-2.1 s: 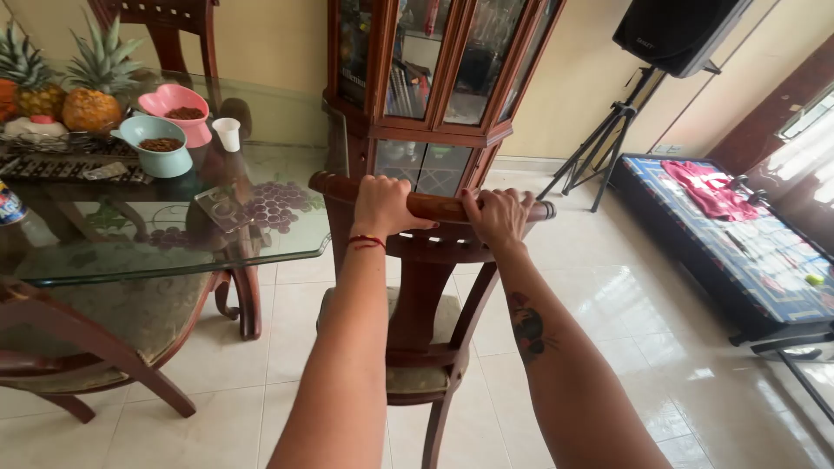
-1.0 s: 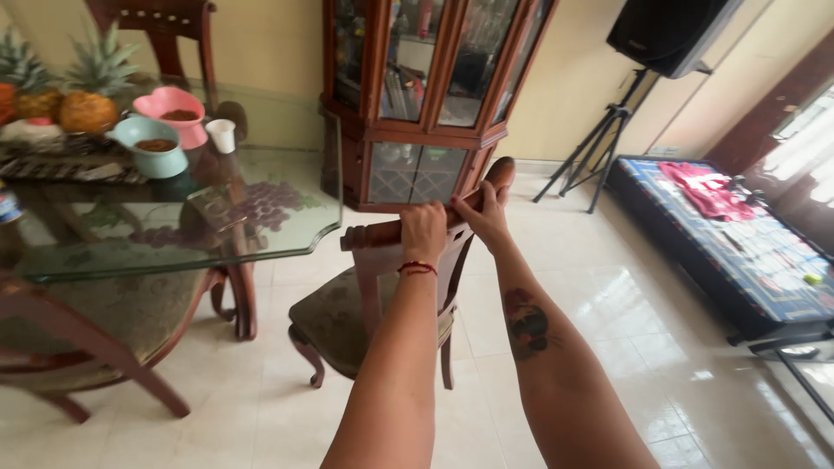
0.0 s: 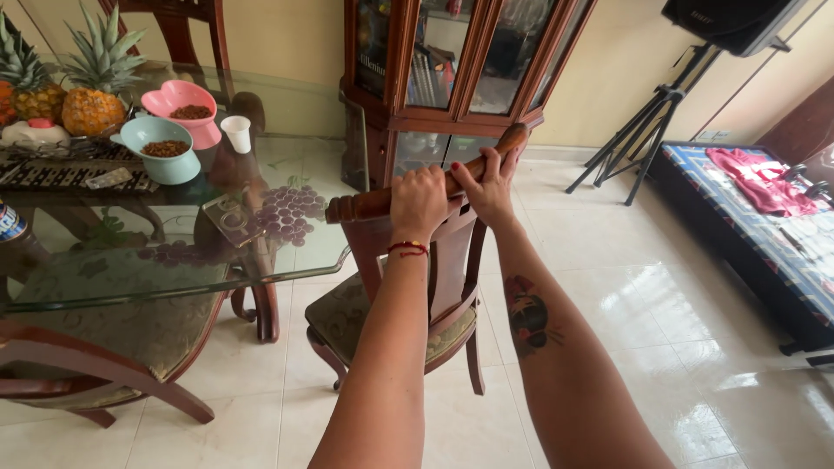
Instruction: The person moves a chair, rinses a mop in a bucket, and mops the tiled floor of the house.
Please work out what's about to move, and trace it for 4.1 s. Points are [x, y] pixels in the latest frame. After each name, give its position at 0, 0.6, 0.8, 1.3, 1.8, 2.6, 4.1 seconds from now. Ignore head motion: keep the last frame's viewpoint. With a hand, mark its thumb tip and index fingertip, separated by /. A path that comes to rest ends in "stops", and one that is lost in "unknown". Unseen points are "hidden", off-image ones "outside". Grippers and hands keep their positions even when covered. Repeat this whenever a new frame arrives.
wooden dining chair with green cushion: [433, 267] [446, 271] [442, 266] [439, 264] [440, 257] [478, 263] [599, 293]
left hand: [460, 199]/[433, 183] [454, 191]/[422, 177] [446, 188]/[408, 173] [429, 193]/[392, 176] [411, 185]/[372, 164] [437, 199]/[399, 176] [573, 276]/[561, 262]
right hand: [454, 168]/[482, 147] [445, 155]/[473, 151] [438, 148]/[456, 153] [420, 161]/[439, 154] [422, 182]/[424, 154] [465, 196]/[454, 165] [591, 241]/[580, 224]

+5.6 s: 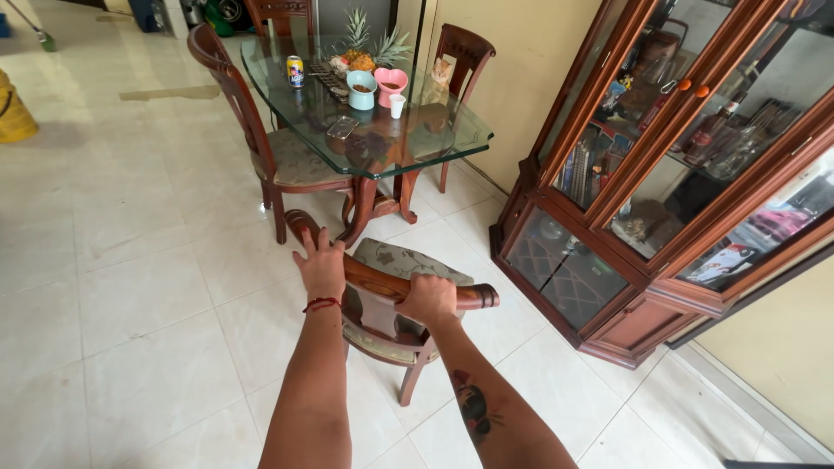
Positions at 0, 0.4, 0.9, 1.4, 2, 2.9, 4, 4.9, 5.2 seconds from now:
wooden dining chair with green cushion: [380, 315] [381, 294] [431, 273] [463, 244] [483, 238] [507, 227] [513, 199] [511, 192] [506, 193]
left hand: [335, 257]/[340, 249] [343, 237]/[346, 232] [408, 224]/[408, 213] [473, 207]/[471, 208] [467, 211]/[466, 210] [471, 199]/[465, 200] [499, 179]/[495, 177] [489, 166]/[489, 166] [496, 168]/[493, 168]
right hand: [399, 308]/[417, 293] [402, 287]/[420, 274] [476, 250]/[480, 237] [528, 218]/[521, 201] [527, 213]/[519, 197] [538, 204]/[530, 192] [537, 169]/[528, 161] [531, 169]/[530, 155] [531, 170]/[525, 152]

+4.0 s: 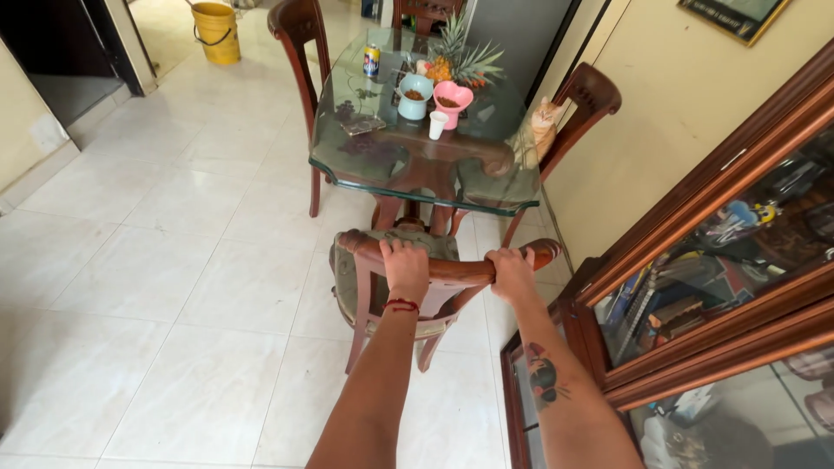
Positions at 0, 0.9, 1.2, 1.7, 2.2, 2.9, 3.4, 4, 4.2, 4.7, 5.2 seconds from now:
wooden dining chair with green cushion: [427, 300] [435, 293] [431, 292] [437, 283] [434, 274] [435, 268] [441, 262] [437, 256] [437, 255] [442, 257] [424, 245]
left hand: [415, 263]/[415, 258] [423, 241]/[428, 241] [431, 248]/[433, 246] [426, 233]/[431, 233] [421, 217]/[426, 217] [424, 210]/[427, 209] [431, 205]/[435, 205] [426, 201]/[431, 198] [427, 197]/[431, 196] [419, 234]/[421, 180] [285, 265]/[295, 208]
right hand: [497, 280]/[487, 261] [490, 276]/[497, 256] [494, 277]/[497, 249] [488, 266]/[496, 242] [484, 251]/[490, 230] [487, 238]/[494, 219] [493, 234]/[501, 214] [489, 227]/[497, 208] [488, 227]/[496, 205] [490, 245]/[521, 196] [334, 243]/[353, 197]

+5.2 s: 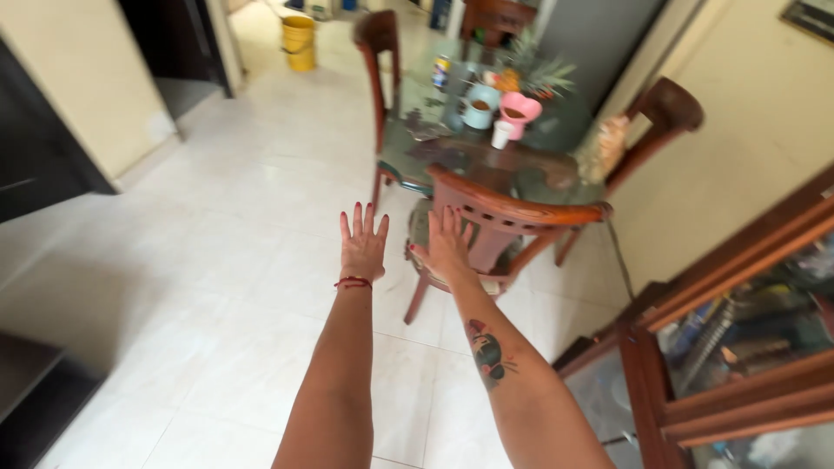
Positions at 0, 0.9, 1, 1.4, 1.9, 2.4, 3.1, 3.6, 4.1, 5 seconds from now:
left hand: [371, 264]/[384, 216] [196, 206]/[201, 155] [203, 196]/[208, 147] [222, 144]/[227, 100] [249, 96]/[249, 61] [269, 59]/[270, 27] [259, 36]/[261, 14] [270, 16]/outside outside outside
right hand: [413, 250]/[433, 210] [231, 202]/[251, 161] [229, 190]/[248, 151] [240, 140]/[260, 108] [256, 92]/[271, 66] [273, 58]/[287, 36] [264, 32]/[274, 13] [269, 13]/outside outside outside

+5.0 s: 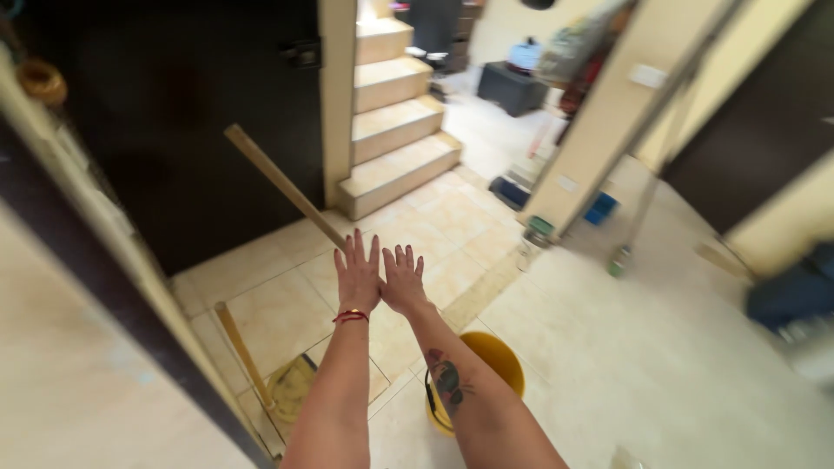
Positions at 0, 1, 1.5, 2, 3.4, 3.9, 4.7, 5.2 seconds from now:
string mop with wooden handle: [341, 244] [390, 240] [404, 227] [428, 268] [501, 325] [422, 372] [311, 423] [314, 431]
left hand: [373, 275]/[373, 235] [392, 231]/[371, 229] [415, 206]/[394, 200] [441, 246]/[420, 244] [523, 313]/[508, 312] [422, 365]/[402, 380] [336, 407]/[315, 427] [335, 420]/[321, 439]
right hand: [376, 283]/[387, 248] [388, 248]/[386, 228] [389, 245]/[386, 232] [414, 275]/[409, 260] [494, 332]/[483, 329] [430, 381]/[416, 380] [351, 436]/[331, 435] [334, 426]/[320, 426]

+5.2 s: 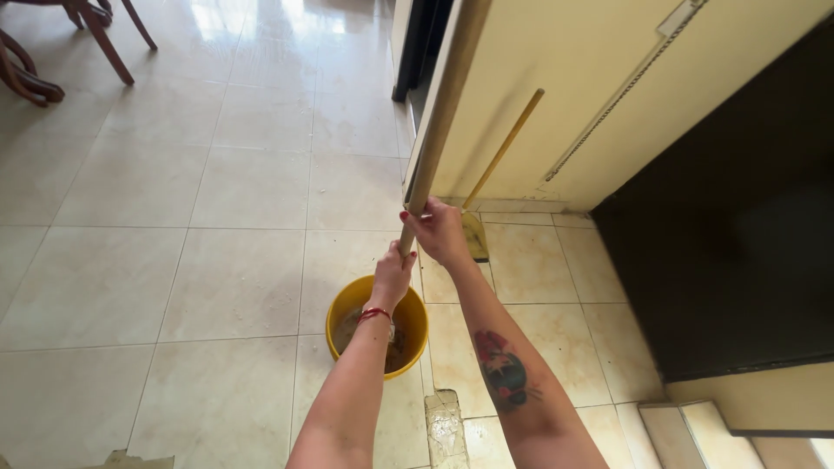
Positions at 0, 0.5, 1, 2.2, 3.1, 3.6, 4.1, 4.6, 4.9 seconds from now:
string mop with wooden handle: [412, 221] [425, 229] [404, 236] [397, 236] [412, 238] [421, 247] [444, 223] [513, 199] [549, 215]
left hand: [412, 252]/[404, 239] [423, 251]/[418, 232] [399, 262]/[394, 251] [395, 264]/[387, 260] [374, 265]/[365, 246] [427, 274]/[410, 273] [441, 228]/[431, 217] [441, 341]/[392, 306] [427, 329]/[405, 315]
right hand: [404, 214]/[411, 206] [412, 228]/[417, 222] [388, 245]/[397, 241] [382, 252]/[389, 244] [395, 247]/[403, 243] [446, 252]/[431, 236] [417, 263]/[420, 270] [449, 252]/[450, 264] [467, 281]/[469, 281]

